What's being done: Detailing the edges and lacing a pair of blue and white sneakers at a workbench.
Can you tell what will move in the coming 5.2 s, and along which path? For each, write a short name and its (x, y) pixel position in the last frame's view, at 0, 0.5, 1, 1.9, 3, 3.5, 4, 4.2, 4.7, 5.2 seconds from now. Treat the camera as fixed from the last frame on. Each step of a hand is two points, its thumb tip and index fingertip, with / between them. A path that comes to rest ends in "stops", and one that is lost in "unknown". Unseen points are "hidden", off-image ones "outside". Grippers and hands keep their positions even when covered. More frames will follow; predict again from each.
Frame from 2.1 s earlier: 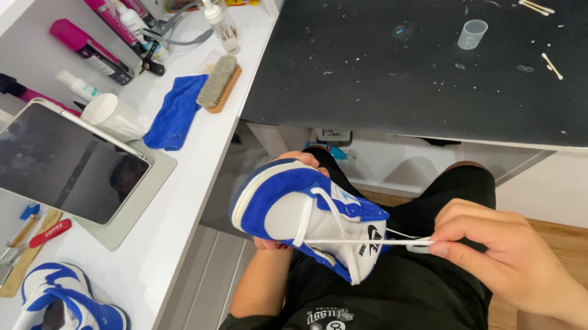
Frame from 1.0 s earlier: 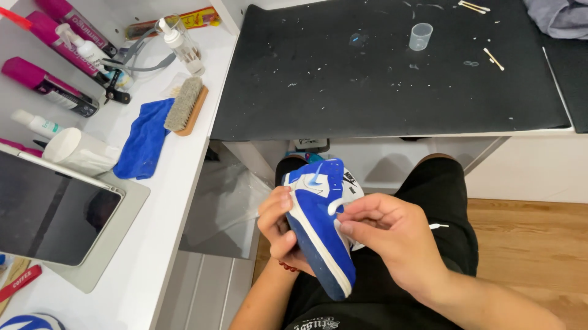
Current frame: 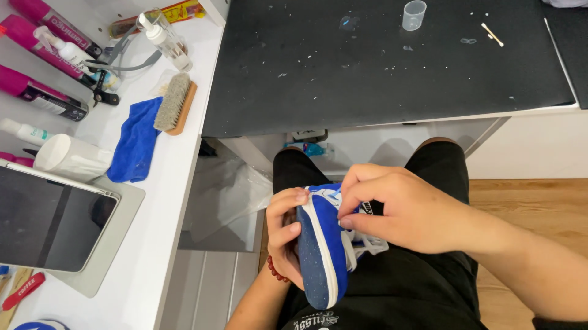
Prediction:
blue and white sneaker: (326, 238) (329, 242) (324, 236) (300, 207) (304, 214) stops
white shoelace: (349, 234) (358, 238) (349, 233) (323, 205) (327, 214) stops
left hand: (332, 280)/(295, 226) (328, 273)/(310, 212) (310, 279)/(299, 188) (300, 196)/(296, 188) (304, 207)/(300, 202) (304, 206)/(301, 200) (299, 210)/(294, 208) (298, 215)/(290, 212) (307, 213)/(298, 205) (301, 213)/(293, 212)
right hand: (348, 228)/(342, 219) (359, 230)/(348, 224) (346, 226)/(351, 222) (319, 192)/(320, 192) (324, 207)/(325, 204) (326, 202)/(323, 201) (323, 202)/(323, 202) stops

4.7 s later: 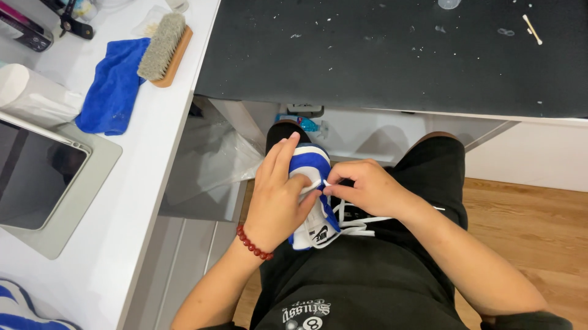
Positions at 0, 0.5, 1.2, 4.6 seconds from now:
white shoelace: (337, 204) (337, 202) (336, 204) (366, 157)
left hand: (316, 195)/(307, 186) (308, 195)/(300, 193) (298, 203)/(293, 200) (280, 164)/(290, 137)
right hand: (328, 192)/(331, 188) (330, 190)/(332, 187) (330, 197)/(334, 193) (585, 153)/(574, 150)

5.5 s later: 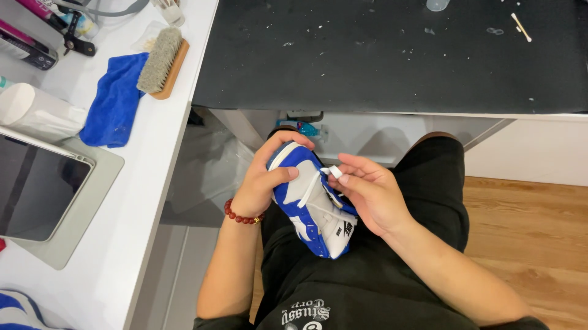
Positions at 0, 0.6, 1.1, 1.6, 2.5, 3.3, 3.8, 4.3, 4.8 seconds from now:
blue and white sneaker: (311, 200) (310, 201) (311, 200) (315, 202) (322, 229) (358, 216) (368, 213) (321, 180) (241, 176)
white shoelace: (331, 173) (333, 167) (331, 173) (336, 169) (355, 192) (371, 177) (381, 176) (348, 199) (340, 218)
left hand: (294, 173)/(304, 144) (296, 172)/(304, 143) (293, 171)/(303, 143) (297, 172)/(310, 140) (282, 235)/(301, 143) (333, 237)/(320, 145) (358, 240)/(326, 150) (284, 216)/(245, 135) (211, 230)/(154, 160)
right hand: (345, 179)/(340, 158) (341, 172)/(339, 155) (338, 181)/(336, 163) (338, 178)/(340, 165) (366, 199)/(371, 184) (381, 196)/(407, 156) (381, 200)/(382, 186) (452, 294)/(438, 281) unknown

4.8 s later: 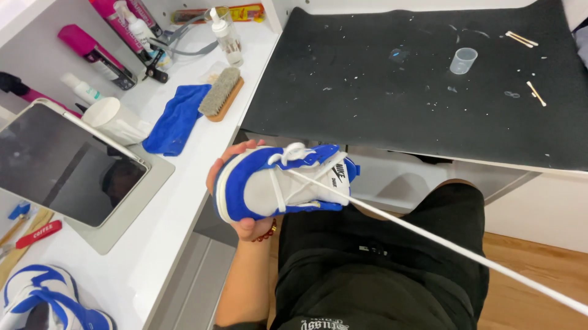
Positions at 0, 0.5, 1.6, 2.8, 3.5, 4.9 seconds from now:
blue and white sneaker: (283, 182) (307, 221) (359, 243) (372, 264) (365, 269) (363, 267)
white shoelace: (362, 237) (356, 253) (385, 266) (377, 251) (367, 254) (370, 261)
left hand: (254, 221)/(219, 160) (284, 308)/(252, 236) (349, 303)/(354, 296) (359, 304)/(355, 242) (358, 254)/(364, 251) (360, 255)/(357, 252)

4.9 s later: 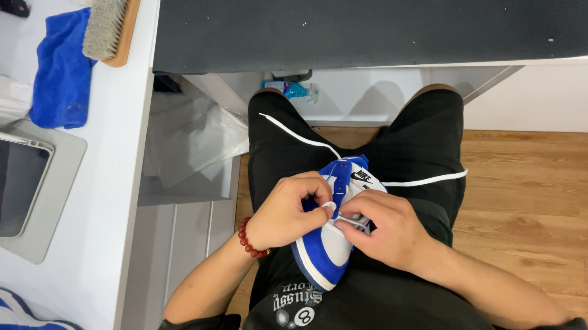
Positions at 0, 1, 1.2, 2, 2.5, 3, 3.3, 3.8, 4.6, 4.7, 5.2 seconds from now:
blue and white sneaker: (333, 225) (333, 220) (332, 220) (331, 224) (330, 225) (333, 226) (335, 225) (338, 211) (296, 203) (293, 206) (279, 203)
white shoelace: (340, 216) (339, 214) (335, 215) (338, 220) (333, 221) (355, 223) (354, 225) (363, 211) (310, 231) (308, 234) (302, 232)
left hand: (327, 211)/(324, 208) (323, 204)/(322, 200) (321, 199)/(315, 198) (322, 208)/(323, 216) (313, 217)/(315, 227) (322, 217)/(326, 213) (316, 220)/(329, 209) (327, 271)/(315, 210) (241, 254)/(216, 179) (238, 260)/(212, 184) (264, 271)/(207, 226)
right hand: (340, 226)/(345, 211) (340, 214)/(342, 209) (336, 218)/(337, 209) (359, 225)/(362, 231) (345, 225)/(344, 225) (389, 229)/(395, 230) (386, 232)/(393, 231) (385, 225)/(389, 233) (317, 272)/(323, 262) (317, 274)/(323, 265) (316, 272)/(319, 268)

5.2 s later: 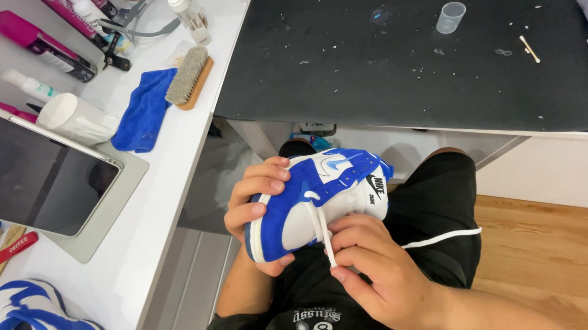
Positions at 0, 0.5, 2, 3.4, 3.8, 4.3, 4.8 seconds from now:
blue and white sneaker: (314, 202) (310, 219) (353, 218) (409, 173) (421, 166) stops
blue and white sneaker: (35, 310) (35, 310) (35, 310) (354, 140) (368, 143) (358, 149) (354, 157)
white shoelace: (325, 237) (326, 238) (349, 223) (399, 155) (415, 151) (408, 149) (406, 151)
left hand: (295, 257)/(264, 207) (282, 262)/(270, 198) (308, 166)/(349, 150) (323, 176)/(341, 169) (350, 188)/(367, 182) (350, 197)/(361, 194) (357, 208)/(360, 208)
right hand: (334, 273)/(337, 267) (351, 216)/(351, 200) (387, 180)/(394, 172) (454, 161)/(429, 146) (467, 156)/(442, 140) (462, 152)/(437, 138) (456, 150)/(431, 138)

